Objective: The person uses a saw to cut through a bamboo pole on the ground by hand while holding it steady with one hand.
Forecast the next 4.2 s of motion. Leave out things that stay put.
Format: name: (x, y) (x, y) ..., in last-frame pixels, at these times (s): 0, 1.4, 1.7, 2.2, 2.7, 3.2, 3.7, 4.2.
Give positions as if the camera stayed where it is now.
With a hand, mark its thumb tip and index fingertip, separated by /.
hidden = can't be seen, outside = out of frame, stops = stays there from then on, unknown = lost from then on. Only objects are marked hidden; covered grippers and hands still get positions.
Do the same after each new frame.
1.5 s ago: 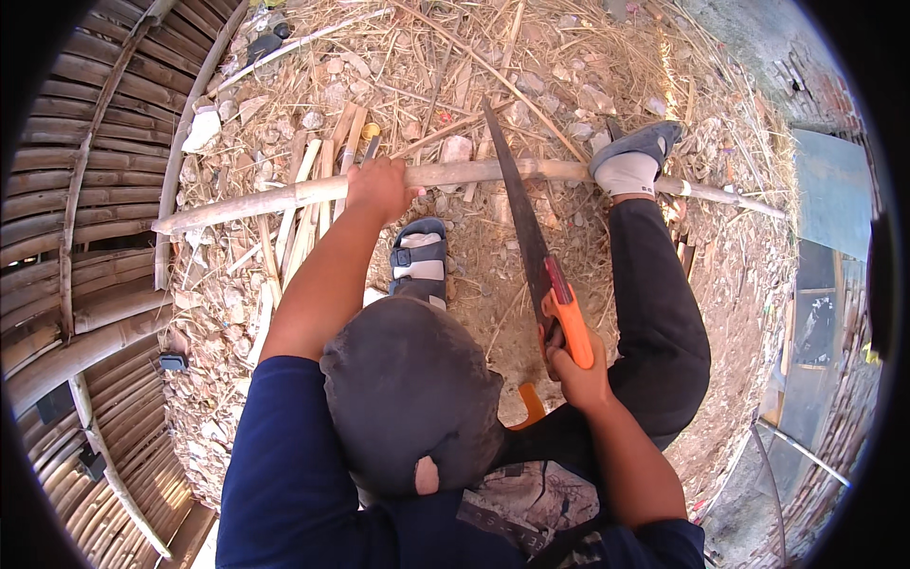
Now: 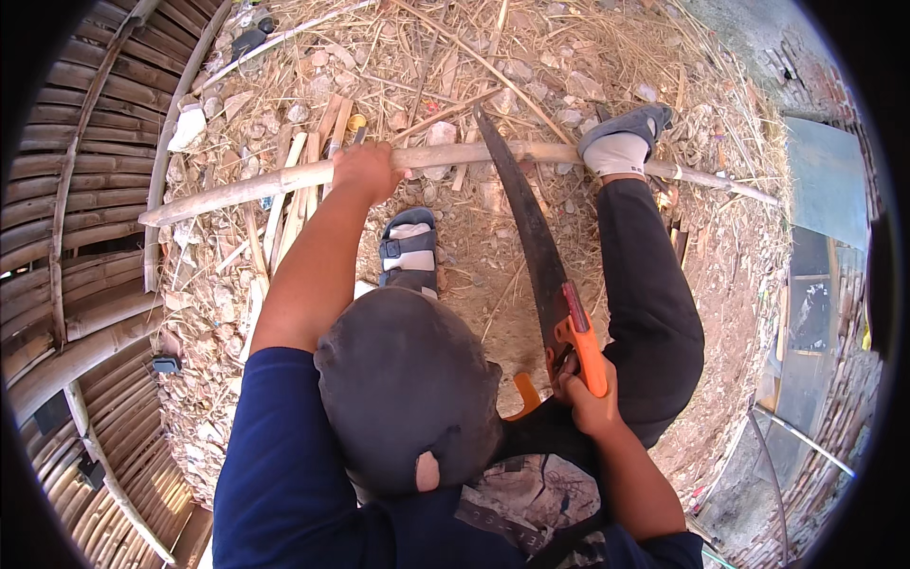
hand saw with orange handle: (545, 267) (554, 274) (564, 285) (555, 267) (556, 275) (555, 277) (549, 279) (554, 286)
right hand: (565, 378)/(570, 378) (581, 385)/(583, 380) (590, 399)/(593, 395) (581, 380)/(583, 375) (578, 381)/(578, 380) (574, 384)/(575, 379) (566, 389)/(567, 382) (577, 403)/(578, 397)

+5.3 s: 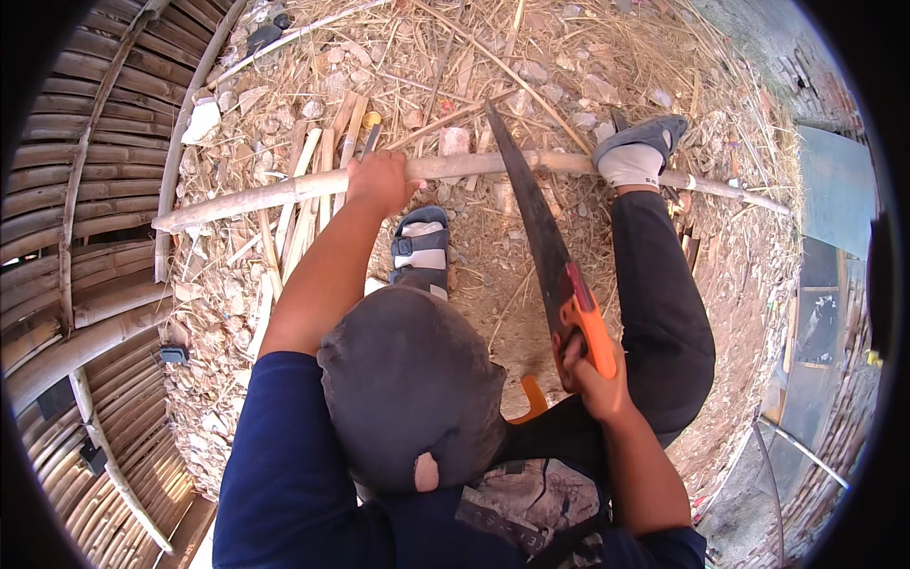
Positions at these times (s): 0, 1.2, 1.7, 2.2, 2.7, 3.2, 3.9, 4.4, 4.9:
hand saw with orange handle: (552, 256) (549, 255) (537, 231) (542, 216) (560, 238) (553, 259) (560, 276) (552, 267) (548, 263)
long bamboo pole: (469, 165) (465, 164) (466, 177) (460, 149) (460, 161) stops
right hand: (572, 363)/(572, 362) (581, 364)/(581, 360) (550, 325)/(550, 321) (550, 315)/(552, 308) (572, 345)/(577, 332) (571, 370)/(572, 359) (592, 399)/(595, 390) (580, 385)/(582, 376) (568, 383)/(569, 374)

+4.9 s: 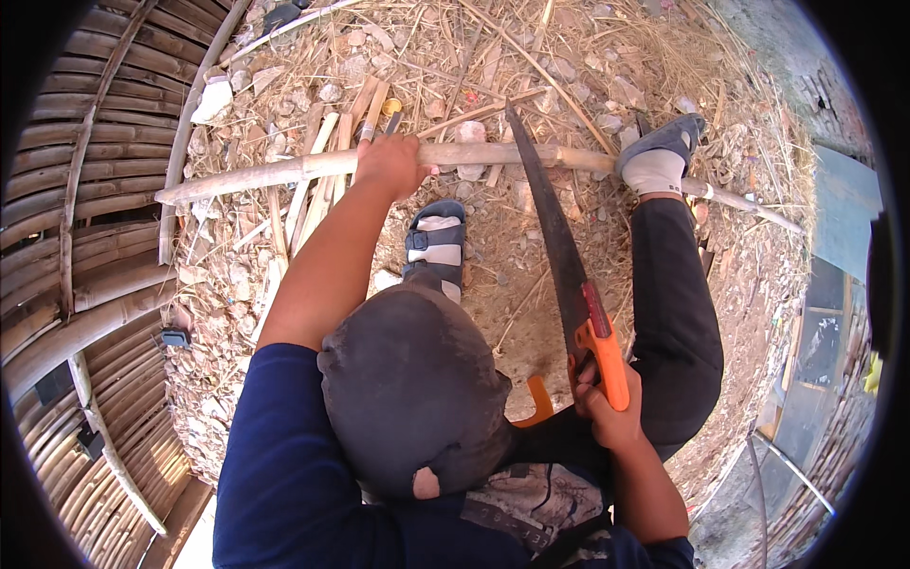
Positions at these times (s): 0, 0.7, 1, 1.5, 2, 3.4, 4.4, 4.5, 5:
hand saw with orange handle: (570, 270) (582, 292) (558, 230) (563, 267) (570, 289) (571, 280) (587, 298) (578, 281) (576, 263)
right hand: (581, 394)/(584, 385) (589, 404)/(593, 398) (575, 351)/(572, 344) (572, 376)/(573, 374) (578, 402)/(579, 400) (586, 398)/(588, 392) (592, 405)/(591, 400) (592, 401)/(591, 396) (593, 374)/(595, 368)

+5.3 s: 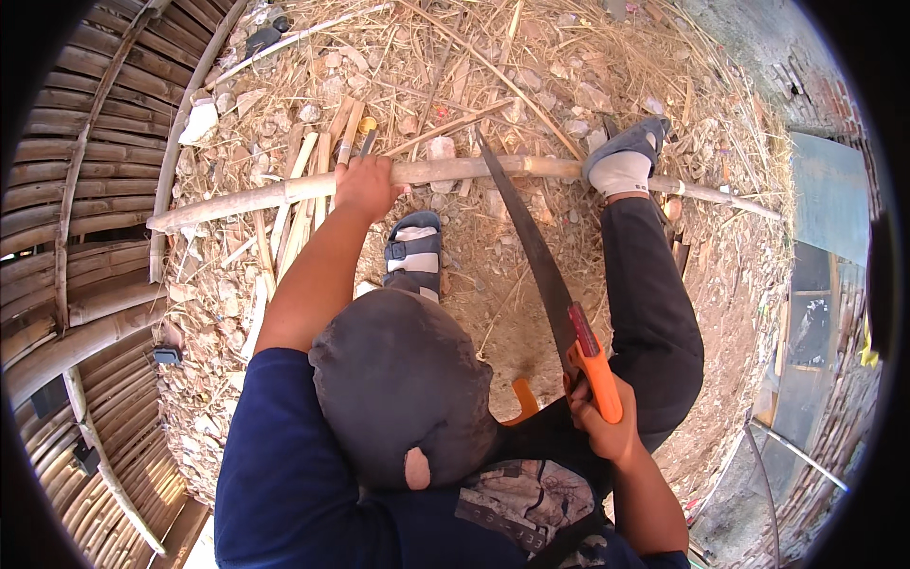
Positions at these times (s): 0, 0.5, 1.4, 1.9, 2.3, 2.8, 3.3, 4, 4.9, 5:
hand saw with orange handle: (555, 290) (555, 288) (560, 288) (542, 263) (550, 286) (540, 260) (489, 275) (528, 265) (532, 238) (526, 224)
right hand: (579, 399)/(579, 395) (581, 402)/(581, 397) (590, 395)/(591, 397) (570, 365)/(569, 362) (574, 398)/(572, 395) (563, 360)/(562, 355) (517, 392)/(518, 387) (549, 359)/(546, 352) (559, 322)/(555, 317) (557, 298)/(552, 295)

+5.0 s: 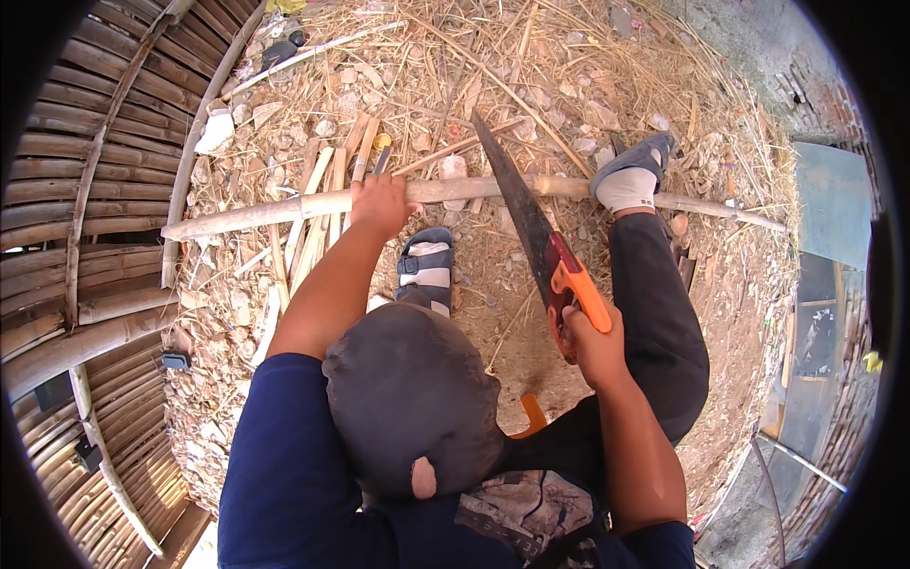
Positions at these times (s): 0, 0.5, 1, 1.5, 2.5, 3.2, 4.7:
hand saw with orange handle: (537, 239) (527, 241) (530, 254) (548, 292) (560, 294) (606, 288) (566, 283)
left hand: (418, 205)/(396, 185) (416, 206)/(396, 185) (412, 201)/(391, 183) (417, 201)/(396, 181) (419, 200)/(398, 180) (411, 186)/(387, 182) (397, 195)/(380, 171)
right hand: (567, 311)/(562, 308) (541, 325)/(538, 316) (551, 342)/(546, 337) (572, 387)/(566, 372) (578, 385)/(575, 384) (620, 411)/(621, 408) (587, 388)/(593, 389)

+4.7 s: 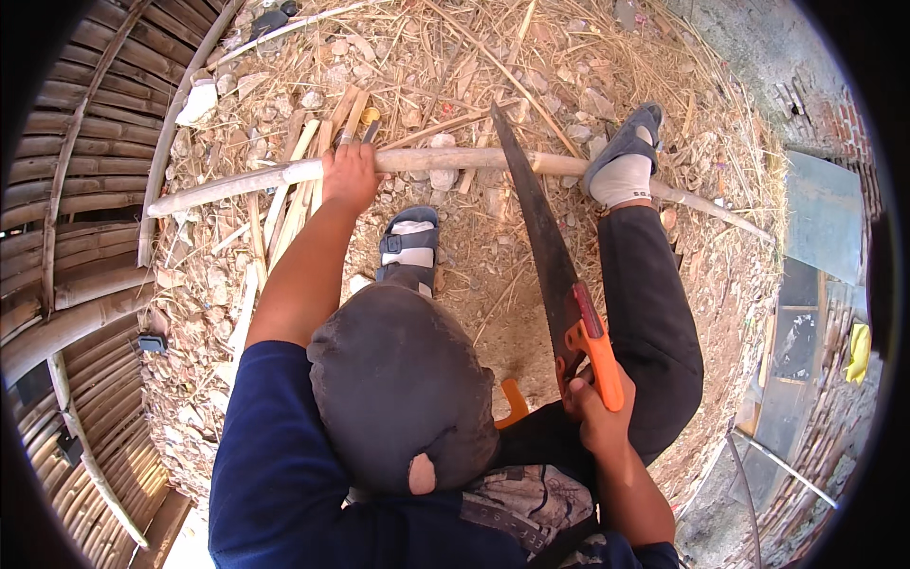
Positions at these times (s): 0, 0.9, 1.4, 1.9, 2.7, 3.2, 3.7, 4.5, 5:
hand saw with orange handle: (559, 273) (545, 281) (536, 268) (534, 265) (532, 258) (540, 273) (535, 251) (530, 259) (538, 270)
right hand: (577, 381)/(582, 382) (564, 388)/(570, 391) (560, 373)/(568, 380) (553, 368)/(558, 377) (549, 361)/(555, 367) (560, 376)/(566, 385) (552, 355)/(553, 355) (539, 366)/(541, 362) (546, 374)/(546, 370)

